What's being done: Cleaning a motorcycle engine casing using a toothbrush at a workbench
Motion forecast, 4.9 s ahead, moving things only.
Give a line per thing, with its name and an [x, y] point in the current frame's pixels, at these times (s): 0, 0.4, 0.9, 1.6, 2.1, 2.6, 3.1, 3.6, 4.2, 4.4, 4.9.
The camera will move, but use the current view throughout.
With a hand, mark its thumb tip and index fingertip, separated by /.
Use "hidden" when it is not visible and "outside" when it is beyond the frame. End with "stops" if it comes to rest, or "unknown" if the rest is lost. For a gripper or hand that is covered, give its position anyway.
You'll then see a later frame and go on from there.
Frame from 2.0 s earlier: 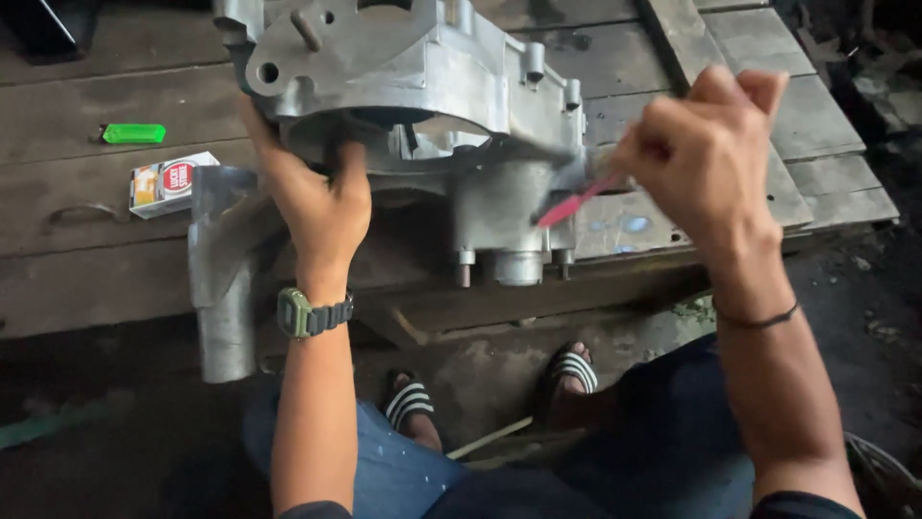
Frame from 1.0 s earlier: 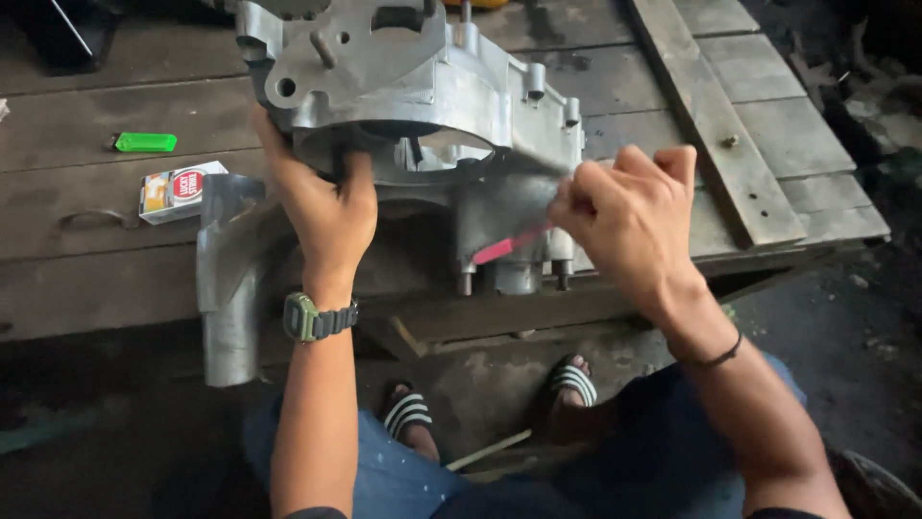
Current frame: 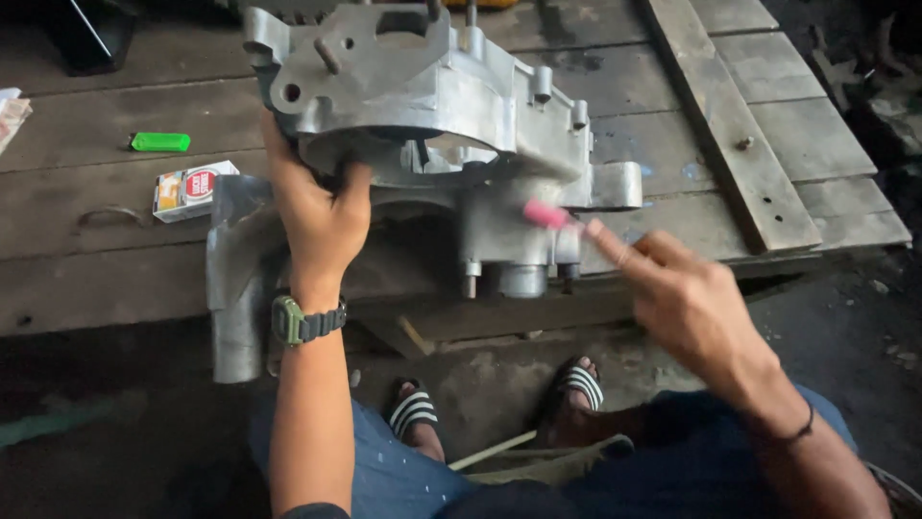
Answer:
pink toothbrush: [583, 231] [568, 262] [593, 233] [567, 232] [556, 266] [570, 258] [549, 242] [563, 266] [558, 245] [543, 228] [567, 255]
left hand: [352, 155]/[288, 91] [340, 166]/[294, 84] [348, 171]/[299, 87] [350, 151]/[314, 105] [359, 150]/[323, 120] [357, 153]/[320, 117] [362, 149]/[321, 122] [353, 155]/[323, 128] [353, 153]/[320, 115] [357, 146]/[317, 112] [356, 153]/[327, 121]
right hand: [655, 284]/[598, 224] [616, 309]/[579, 264] [636, 290]/[604, 238] [634, 282]/[580, 232] [614, 336]/[565, 261] [638, 326]/[581, 253] [609, 295]/[555, 238] [632, 325]/[572, 260] [628, 307]/[565, 241] [601, 287]/[550, 225] [640, 320]/[577, 250]

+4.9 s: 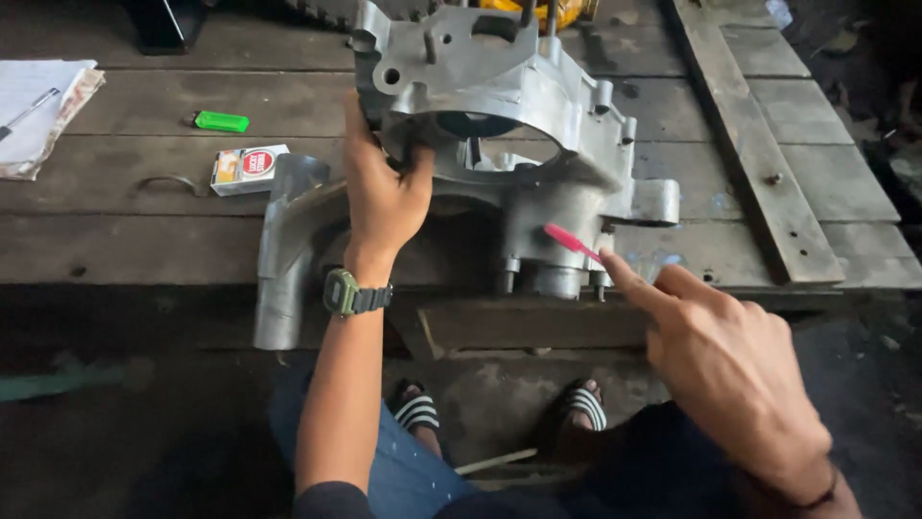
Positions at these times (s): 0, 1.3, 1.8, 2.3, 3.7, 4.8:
pink toothbrush: [601, 258] [632, 215] [606, 215] [623, 211] [624, 216] [606, 219]
left hand: [416, 140]/[397, 107] [452, 127]/[392, 77] [447, 122]/[395, 88] [451, 113]/[393, 57] [448, 131]/[387, 72] [428, 136]/[392, 99]
right hand: [668, 325]/[611, 254] [644, 225]/[667, 215] [597, 227]/[643, 218] [636, 206]/[659, 215] [652, 175]/[671, 202] [632, 181]/[640, 207]

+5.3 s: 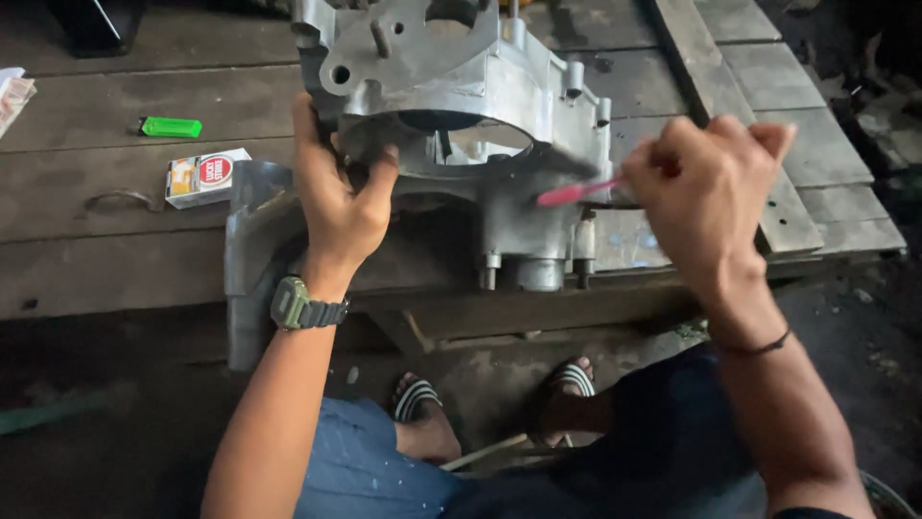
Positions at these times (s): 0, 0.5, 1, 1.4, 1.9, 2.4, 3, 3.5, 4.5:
pink toothbrush: [605, 186] [571, 212] [564, 230] [572, 220] [575, 224] [609, 172] [597, 198] [576, 233] [594, 209]
right hand: [647, 141]/[658, 169] [591, 164]/[623, 198] [599, 182]/[613, 211] [599, 177]/[619, 207] [600, 184]/[617, 208] [657, 123]/[670, 162] [620, 158]/[635, 181] [601, 184]/[626, 223] [610, 168]/[634, 192]

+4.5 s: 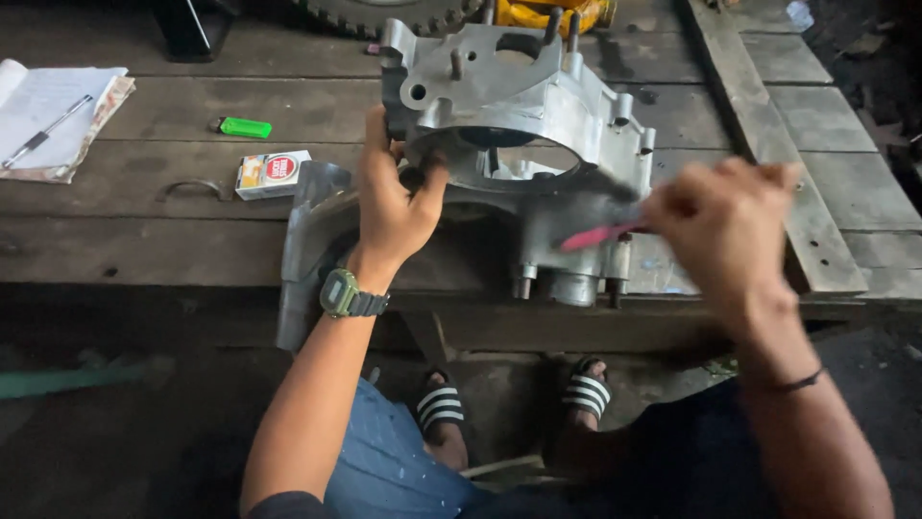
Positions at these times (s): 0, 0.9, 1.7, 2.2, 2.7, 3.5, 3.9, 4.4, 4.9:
pink toothbrush: [625, 228] [608, 246] [644, 227] [641, 223] [612, 247] [661, 219] [633, 234] [657, 209] [629, 226]
right hand: [645, 191]/[666, 215] [635, 208]/[655, 236] [672, 177]/[691, 211] [663, 182]/[689, 206] [642, 210]/[658, 234] [700, 178]/[715, 206] [667, 192]/[689, 230] [699, 173]/[714, 206] [663, 188]/[674, 220]

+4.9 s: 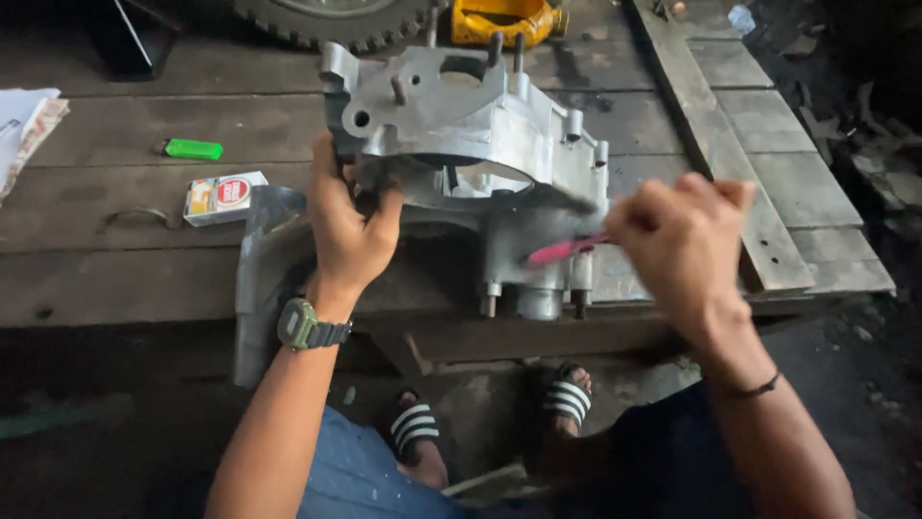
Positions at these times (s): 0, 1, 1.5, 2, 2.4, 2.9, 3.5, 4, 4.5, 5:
pink toothbrush: [591, 241] [633, 275] [589, 238] [525, 250] [547, 246] [530, 252] [542, 248] [539, 256] [534, 273] [537, 283]
right hand: [622, 202]/[633, 233] [670, 279]/[676, 278] [607, 244]/[622, 248] [545, 262]/[557, 261] [566, 258]/[586, 256] [545, 264]/[555, 253] [554, 257]/[572, 248] [567, 255]/[573, 245] [571, 272]/[573, 264] [586, 287]/[559, 264]

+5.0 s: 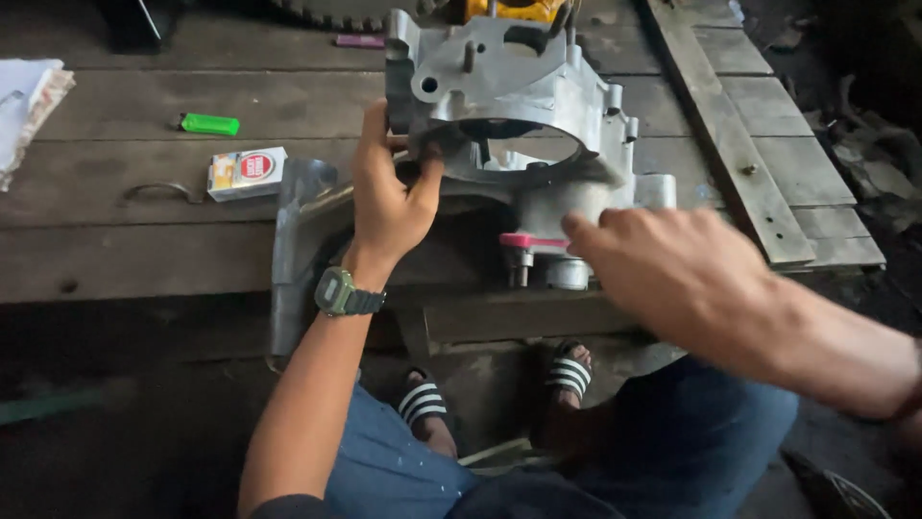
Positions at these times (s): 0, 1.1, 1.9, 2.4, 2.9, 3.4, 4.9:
pink toothbrush: [568, 244] [590, 225] [622, 231] [625, 221] [629, 226] [599, 234] [613, 195]
right hand: [617, 245]/[589, 226] [643, 233]/[638, 235] [661, 242]/[659, 256] [660, 237]/[655, 235] [661, 245]/[653, 242] [650, 254]/[643, 252] [633, 193]/[654, 202]

